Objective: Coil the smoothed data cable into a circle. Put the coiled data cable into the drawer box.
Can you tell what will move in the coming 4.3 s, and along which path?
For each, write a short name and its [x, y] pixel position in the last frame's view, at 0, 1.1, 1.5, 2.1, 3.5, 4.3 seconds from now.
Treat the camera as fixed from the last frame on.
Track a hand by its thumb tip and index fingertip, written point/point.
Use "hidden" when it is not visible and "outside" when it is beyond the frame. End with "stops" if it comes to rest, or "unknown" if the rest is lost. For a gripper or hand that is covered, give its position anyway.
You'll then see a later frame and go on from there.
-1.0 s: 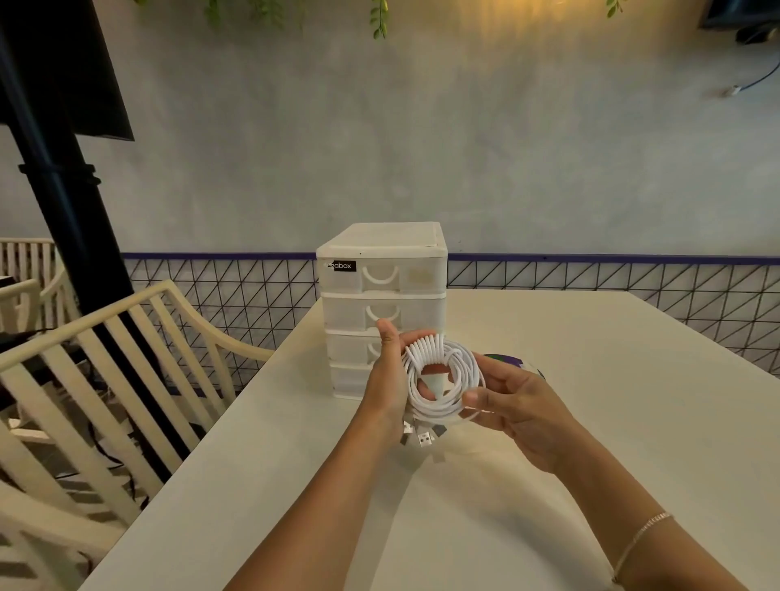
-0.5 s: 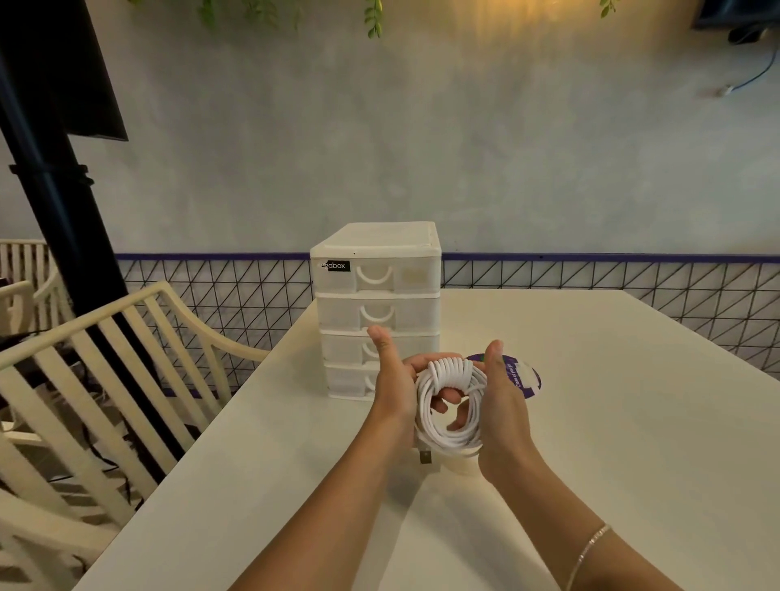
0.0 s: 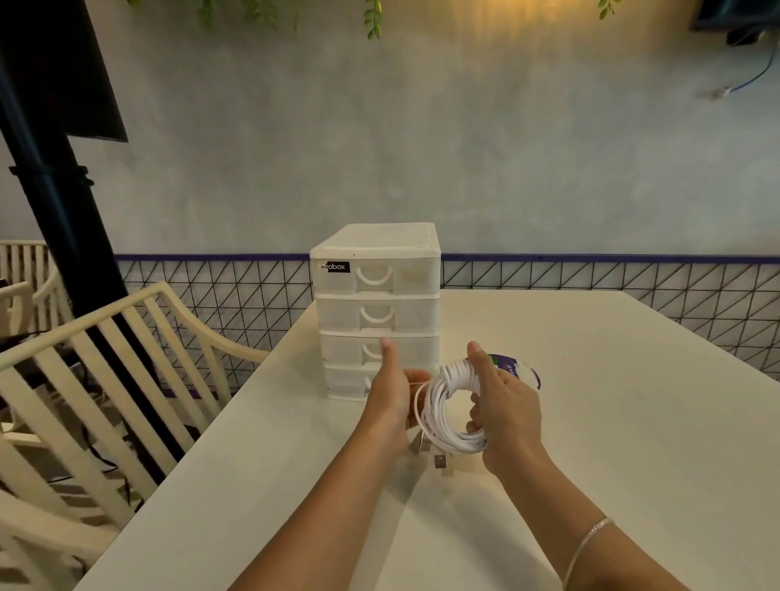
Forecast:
coiled white data cable: [452, 409] [467, 398] [475, 407] [484, 427] stops
translucent white plastic drawer: [358, 383] [358, 383] [358, 383] [358, 383] [364, 383] [355, 406]
left hand: [390, 336]/[437, 375] [434, 343]/[460, 365] [459, 375]/[478, 374] [447, 401]/[461, 402] [376, 267]/[372, 232] [370, 268]/[372, 235]
right hand: [471, 342]/[464, 384] [488, 332]/[476, 374] [493, 345]/[473, 382] [507, 424]/[492, 421] [390, 383]/[388, 368] [377, 416]/[377, 423]

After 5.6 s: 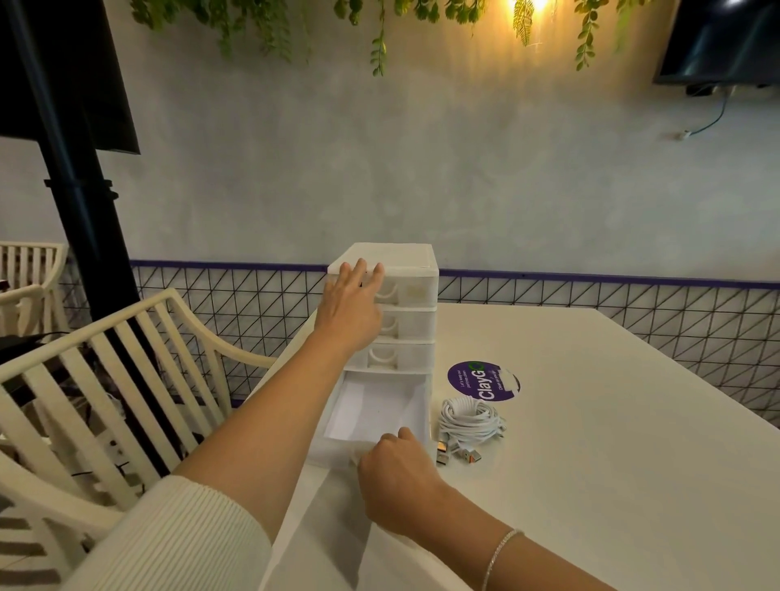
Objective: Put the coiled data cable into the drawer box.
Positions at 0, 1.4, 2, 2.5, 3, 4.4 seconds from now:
coiled white data cable: [469, 423] [510, 391] [406, 363] [381, 407] [383, 406] [384, 399]
left hand: [373, 303]/[375, 258] [499, 381]/[492, 385] [386, 340]/[386, 353] [361, 399]/[355, 384] [368, 400]/[367, 395] [387, 271]/[388, 265]
right hand: [373, 463]/[373, 473] [523, 372]/[518, 373] [422, 349]/[412, 368] [403, 409]/[400, 419] [386, 419]/[389, 414] [407, 441]/[453, 350]

